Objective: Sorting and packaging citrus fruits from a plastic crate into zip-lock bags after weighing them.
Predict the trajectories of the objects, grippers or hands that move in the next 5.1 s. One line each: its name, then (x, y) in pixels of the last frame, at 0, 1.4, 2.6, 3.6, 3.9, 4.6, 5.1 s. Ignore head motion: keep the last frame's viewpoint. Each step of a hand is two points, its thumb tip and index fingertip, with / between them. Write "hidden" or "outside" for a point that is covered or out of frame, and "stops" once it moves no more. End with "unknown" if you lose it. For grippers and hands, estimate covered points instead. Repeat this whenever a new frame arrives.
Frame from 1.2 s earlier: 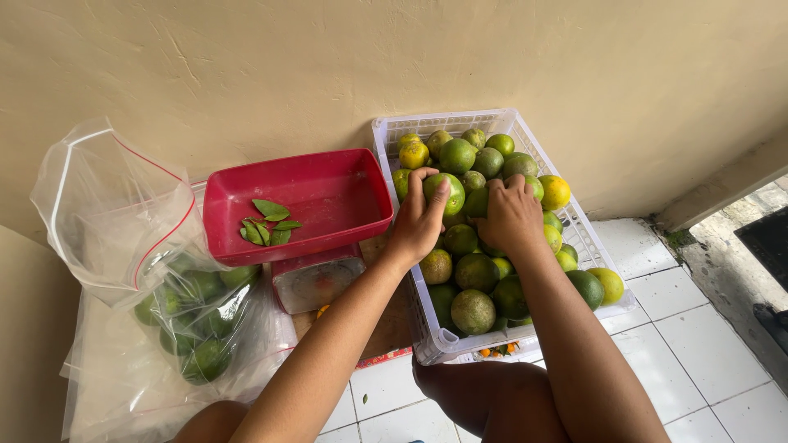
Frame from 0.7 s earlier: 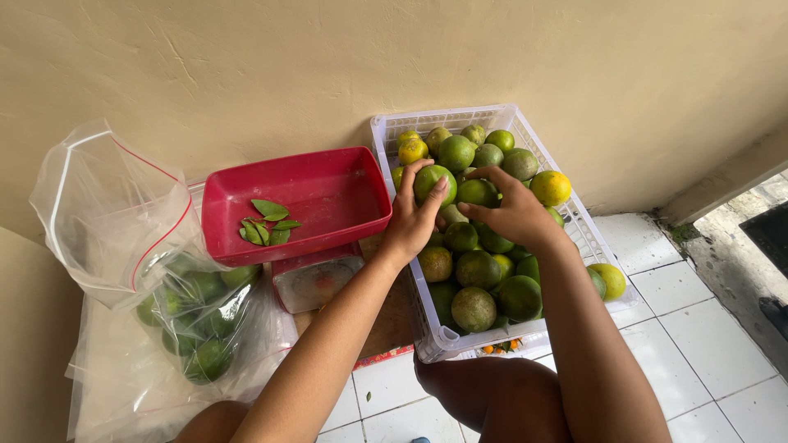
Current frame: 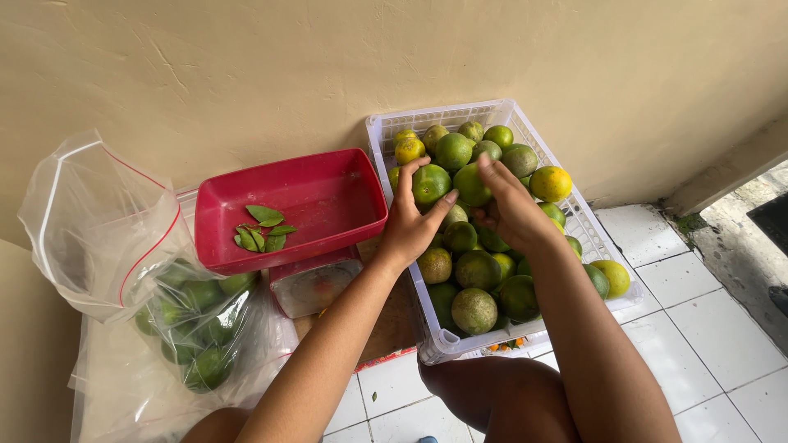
large green citrus fruit: (430, 185) (437, 193) (437, 196) (438, 198) (434, 196) (434, 187) (457, 182)
left hand: (456, 192)/(429, 158) (458, 214)/(431, 166) (466, 217)/(436, 168) (415, 181)/(433, 173) (460, 212)/(429, 170) (455, 200)/(429, 155) (452, 204)/(455, 161)
right hand: (481, 152)/(471, 162) (490, 158)/(465, 178) (460, 177)/(476, 164) (469, 173)/(475, 171) (461, 201)/(471, 170) (473, 176)/(473, 179) (450, 184)/(464, 162)

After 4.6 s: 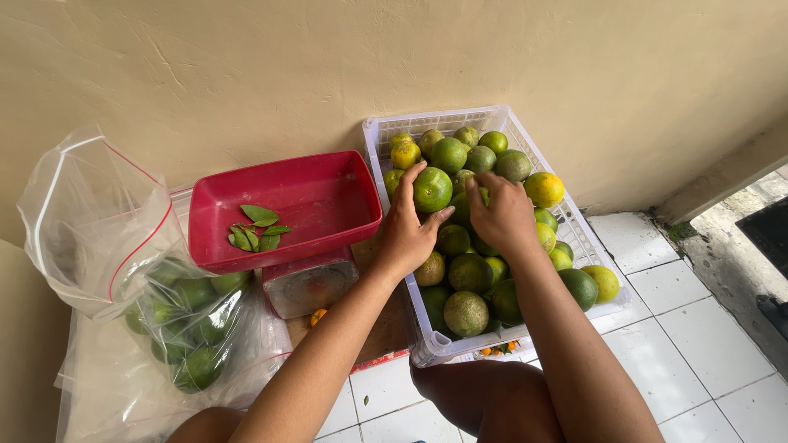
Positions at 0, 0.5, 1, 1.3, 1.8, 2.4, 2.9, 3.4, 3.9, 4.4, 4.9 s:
large green citrus fruit: (431, 190) (454, 185) (444, 191) (451, 189) (379, 165) (240, 221) (244, 232) (248, 229) (241, 234) (243, 235) (245, 240)
left hand: (452, 203)/(427, 158) (449, 207)/(452, 165) (424, 195)/(444, 164) (438, 202)/(449, 178) (354, 169)/(368, 150) (193, 200)/(200, 183) (216, 216)/(215, 195) (219, 215)/(217, 194) (219, 224)/(224, 203) (228, 222)/(239, 208) (352, 214)/(357, 195)
right hand: (469, 180)/(470, 183) (447, 187)/(461, 166) (465, 176)/(459, 173) (455, 174)/(451, 158) (372, 174)/(380, 123) (236, 238)/(242, 192) (244, 247)/(247, 208) (245, 243)/(253, 206) (243, 245)/(245, 210) (257, 233)/(259, 202) (404, 194)/(404, 185)

